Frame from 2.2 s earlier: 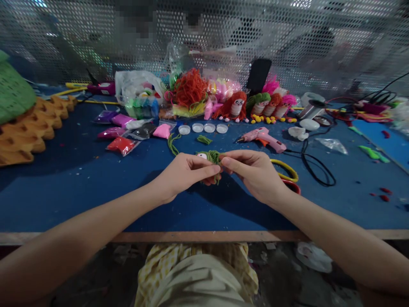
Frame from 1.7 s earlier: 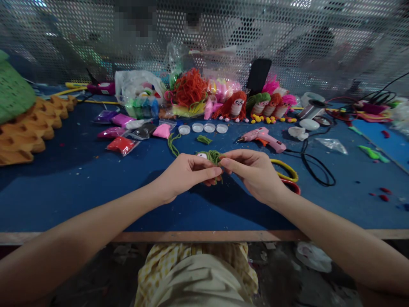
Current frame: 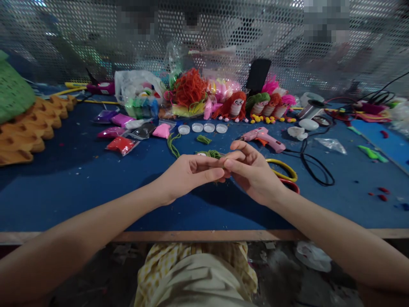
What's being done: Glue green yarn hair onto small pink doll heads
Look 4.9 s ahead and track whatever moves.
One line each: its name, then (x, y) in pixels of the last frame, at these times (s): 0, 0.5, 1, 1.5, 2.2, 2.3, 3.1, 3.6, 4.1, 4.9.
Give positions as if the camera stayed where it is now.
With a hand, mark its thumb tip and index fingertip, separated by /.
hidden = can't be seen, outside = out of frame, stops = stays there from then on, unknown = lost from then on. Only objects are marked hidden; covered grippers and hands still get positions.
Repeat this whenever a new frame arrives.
pink doll head with green yarn hair: (209, 156) (211, 159) (208, 162) (207, 164) (209, 168) (209, 169) (212, 175) (213, 177) stops
pink hot glue gun: (261, 136) (261, 136) (261, 136) (261, 136) (261, 136) (256, 134) (250, 141) (241, 149) (246, 148) (253, 146)
left hand: (230, 172)/(230, 172) (216, 160)/(213, 166) (199, 150)/(196, 155) (208, 146)/(201, 154) (206, 152)/(203, 159) (208, 153)/(203, 160) (217, 158)/(207, 164) (219, 159)/(208, 167) (223, 161)/(210, 169) (223, 162)/(211, 169)
right hand: (225, 161)/(230, 149) (221, 163)/(226, 150) (208, 168)/(208, 154) (213, 170)/(210, 156) (259, 141)/(266, 145) (261, 140)/(267, 139) unknown

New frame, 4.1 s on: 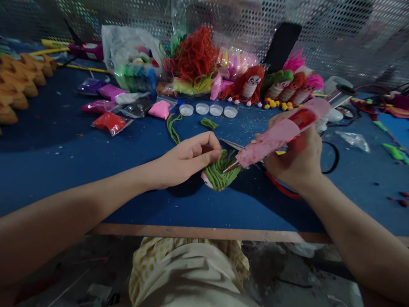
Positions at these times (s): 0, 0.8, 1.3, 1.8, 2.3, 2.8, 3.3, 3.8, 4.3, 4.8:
pink doll head with green yarn hair: (219, 171) (219, 173) (218, 172) (219, 171) (221, 180) (220, 185) (218, 182) (218, 185) stops
pink hot glue gun: (282, 134) (280, 133) (292, 137) (289, 107) (270, 125) stops
left hand: (236, 151)/(215, 159) (235, 153)/(216, 159) (233, 151)/(215, 158) (234, 154)/(215, 158) (236, 164)/(223, 167) (238, 167)/(226, 169) (233, 162)/(238, 142) (236, 167)/(239, 140) stops
right hand: (262, 144)/(269, 133) (264, 146)/(269, 132) (268, 140)/(277, 130) (276, 124)/(289, 119) (231, 162)/(223, 159) (232, 162)/(228, 167) (250, 154)/(244, 158) (237, 173)/(226, 183) (234, 177)/(227, 183) (230, 180)/(224, 188)

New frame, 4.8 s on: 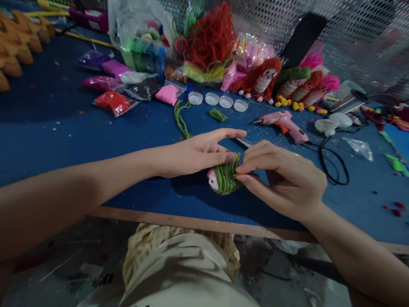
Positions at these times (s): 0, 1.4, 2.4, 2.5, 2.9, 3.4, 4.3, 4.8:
pink doll head with green yarn hair: (224, 177) (239, 151) (240, 154) (240, 155) (240, 155) (241, 150) (243, 145) (243, 146)
left hand: (249, 163)/(250, 137) (251, 155)/(244, 124) (244, 169)/(248, 119) (244, 171)/(248, 120) (245, 169)/(248, 120) (243, 169)/(246, 115) (239, 170)/(245, 109) (235, 170)/(247, 114)
right hand: (240, 173)/(235, 181) (239, 163)/(243, 169) (260, 156)/(258, 156) (261, 153)/(255, 156) (256, 158)/(249, 159) (269, 158)/(259, 153) (260, 146)/(255, 154) (250, 152)/(253, 160)

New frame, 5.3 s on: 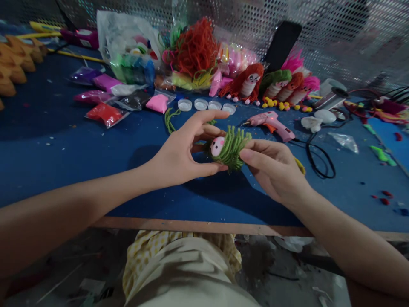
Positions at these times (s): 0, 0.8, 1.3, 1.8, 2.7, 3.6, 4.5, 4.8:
pink doll head with green yarn hair: (228, 148) (220, 139) (212, 135) (212, 140) (202, 128) (222, 123) (203, 118) (205, 117)
scissors with red and yellow handles: (298, 165) (298, 165) (298, 165) (298, 165) (268, 148) (273, 160) stops
left hand: (224, 172)/(230, 118) (224, 152)/(217, 117) (212, 132)/(207, 117) (210, 140)/(209, 120) (197, 129)/(192, 103) (219, 118)/(210, 95) (200, 117)/(186, 96) (202, 118)/(190, 96)
right hand: (238, 152)/(239, 160) (249, 135)/(242, 134) (272, 122)/(263, 125) (267, 120)/(272, 120) (249, 142)/(251, 138) (241, 118)/(228, 115) (245, 125)/(240, 125) (244, 123)/(241, 127)

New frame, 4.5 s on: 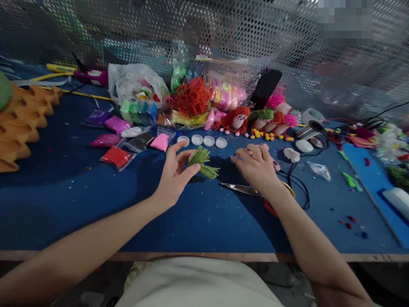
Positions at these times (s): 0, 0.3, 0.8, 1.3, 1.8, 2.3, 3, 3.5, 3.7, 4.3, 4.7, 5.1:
pink hot glue gun: (263, 152) (263, 152) (263, 152) (263, 152) (263, 152) (263, 152) (259, 151) (260, 143) (255, 143) (252, 143) stops
left hand: (198, 164)/(187, 144) (201, 166)/(190, 144) (203, 170)/(193, 145) (205, 172)/(195, 146) (204, 170)/(196, 147) (203, 169)/(195, 146) (200, 167)/(194, 146) (200, 167)/(193, 146) (201, 167)/(194, 146) stops
right hand: (236, 160)/(233, 159) (235, 158)/(234, 160) (241, 163)/(235, 159) (239, 160)/(233, 161) (248, 154)/(250, 158) (252, 150)/(251, 152) (265, 164)/(263, 168) (268, 152)/(265, 155) (262, 152)/(258, 154) (236, 158)/(233, 160) (234, 158)/(233, 162) (253, 149)/(255, 150)

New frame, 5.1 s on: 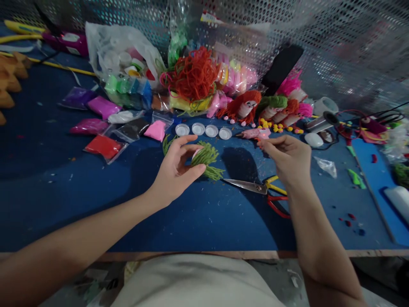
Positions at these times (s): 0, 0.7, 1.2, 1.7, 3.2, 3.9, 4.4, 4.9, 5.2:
right hand: (261, 142)/(263, 143) (266, 147)/(269, 144) (284, 139)/(285, 135) (265, 139)/(263, 138) (248, 149)/(251, 141) (249, 148)/(246, 143) (248, 152)/(241, 148) (244, 153)/(237, 147) (246, 154)/(240, 144)

